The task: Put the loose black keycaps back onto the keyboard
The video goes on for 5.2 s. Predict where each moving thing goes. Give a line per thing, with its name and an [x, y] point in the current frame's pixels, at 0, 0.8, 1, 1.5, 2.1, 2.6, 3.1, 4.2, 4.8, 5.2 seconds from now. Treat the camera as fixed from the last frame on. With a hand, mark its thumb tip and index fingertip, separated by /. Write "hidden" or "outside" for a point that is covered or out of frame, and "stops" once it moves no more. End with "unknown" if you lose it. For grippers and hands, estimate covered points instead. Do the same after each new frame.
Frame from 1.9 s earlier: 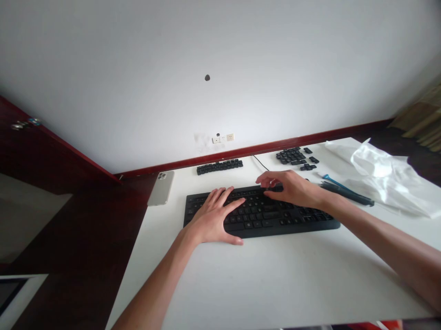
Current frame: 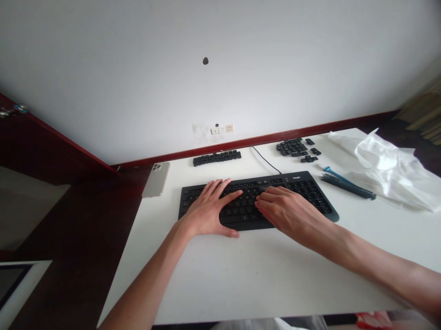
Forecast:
right hand: [262, 207]/[268, 219] [265, 185]/[260, 188] [265, 186]/[260, 188] [263, 189]/[257, 191] [261, 192]/[254, 193] [247, 217]/[241, 211] [240, 227]/[234, 219] [237, 267]/[246, 270] [182, 309]/[191, 300] [184, 309]/[192, 302]

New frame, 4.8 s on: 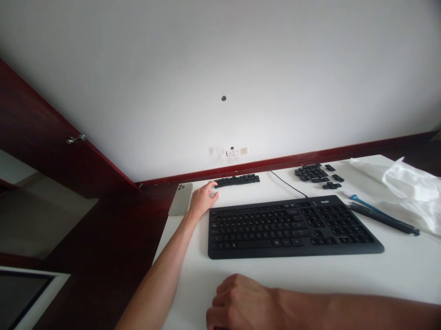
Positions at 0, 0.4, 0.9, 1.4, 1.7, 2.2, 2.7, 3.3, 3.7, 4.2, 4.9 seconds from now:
small black keycap: hidden [215, 186] [215, 188] [216, 188] [217, 190] [221, 190] [221, 193] [224, 195] [224, 199] [216, 221] [219, 226]
left hand: [217, 194]/[217, 186] [217, 193]/[218, 187] [217, 193]/[217, 189] [216, 192]/[217, 188] [218, 193]/[218, 190] [224, 189]/[221, 184] [223, 195]/[220, 193] [222, 192]/[224, 192] [214, 184]/[215, 182] stops
right hand: outside outside outside outside outside [228, 217]/[222, 218] [221, 196]/[220, 197] [227, 197]/[221, 193] [227, 202]/[222, 202] [223, 223]/[216, 224] [225, 223]/[223, 229]

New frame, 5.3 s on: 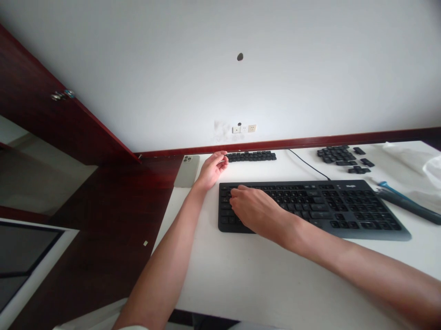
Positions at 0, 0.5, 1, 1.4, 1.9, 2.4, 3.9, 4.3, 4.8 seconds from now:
small black keycap: hidden hidden [229, 160] [230, 164] [230, 167] [235, 171] [237, 197] [237, 199] hidden
left hand: [225, 155]/[225, 154] [227, 157]/[226, 156] [226, 168]/[232, 159] [227, 169]/[231, 165] [230, 171]/[232, 164] [236, 174]/[234, 172] [233, 167]/[233, 170] stops
right hand: [239, 205]/[241, 215] [238, 203]/[238, 210] [237, 208]/[238, 215] [237, 206]/[239, 210] [258, 170]/[252, 172] [245, 171]/[235, 167] [244, 198]/[239, 199] [244, 199]/[240, 201] [253, 195]/[251, 206]

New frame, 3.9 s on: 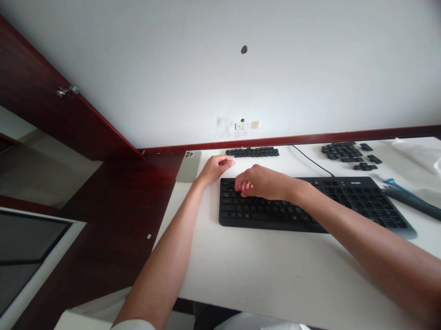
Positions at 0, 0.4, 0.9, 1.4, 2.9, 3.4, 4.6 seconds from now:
left hand: [234, 162]/[234, 166] [235, 163]/[234, 167] [234, 164]/[234, 167] [233, 164]/[234, 164] [239, 166]/[235, 162] [241, 170]/[238, 161] [241, 171]/[239, 152]
right hand: [245, 194]/[240, 195] [245, 194]/[240, 196] [254, 190]/[252, 202] [243, 204]/[240, 212] [244, 165]/[238, 163] [243, 168]/[241, 170] [243, 171]/[239, 169]

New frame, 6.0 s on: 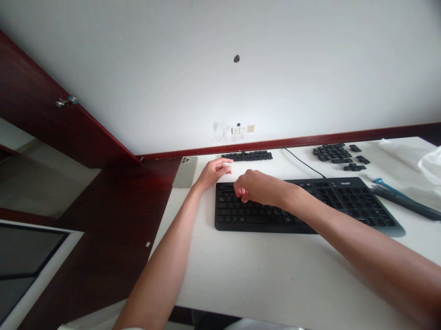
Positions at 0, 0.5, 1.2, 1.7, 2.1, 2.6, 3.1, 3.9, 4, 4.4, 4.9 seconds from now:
small black keycap: hidden hidden hidden hidden hidden hidden hidden [235, 161] [236, 165] [238, 169] [239, 171]
right hand: [247, 196]/[241, 199] [244, 198]/[241, 201] [242, 199]/[231, 182] [241, 201]/[231, 184] [241, 202]/[231, 185] [242, 200]/[233, 185] [240, 193]/[234, 182] [248, 171]/[235, 160] [248, 172]/[235, 163] [242, 172]/[235, 166] [245, 170]/[234, 172]

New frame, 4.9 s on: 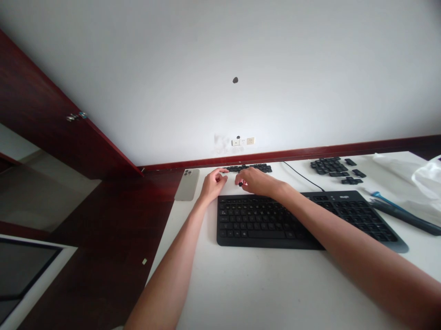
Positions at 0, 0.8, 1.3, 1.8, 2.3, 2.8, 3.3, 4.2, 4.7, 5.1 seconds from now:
small black keycap: [240, 184] [249, 210] [249, 213] [247, 214] hidden hidden hidden hidden hidden hidden
right hand: [246, 183]/[235, 185] [252, 213]/[247, 211] [253, 214]/[249, 215] [250, 213]/[248, 216] [250, 215]/[248, 214] [250, 214]/[243, 195] stops

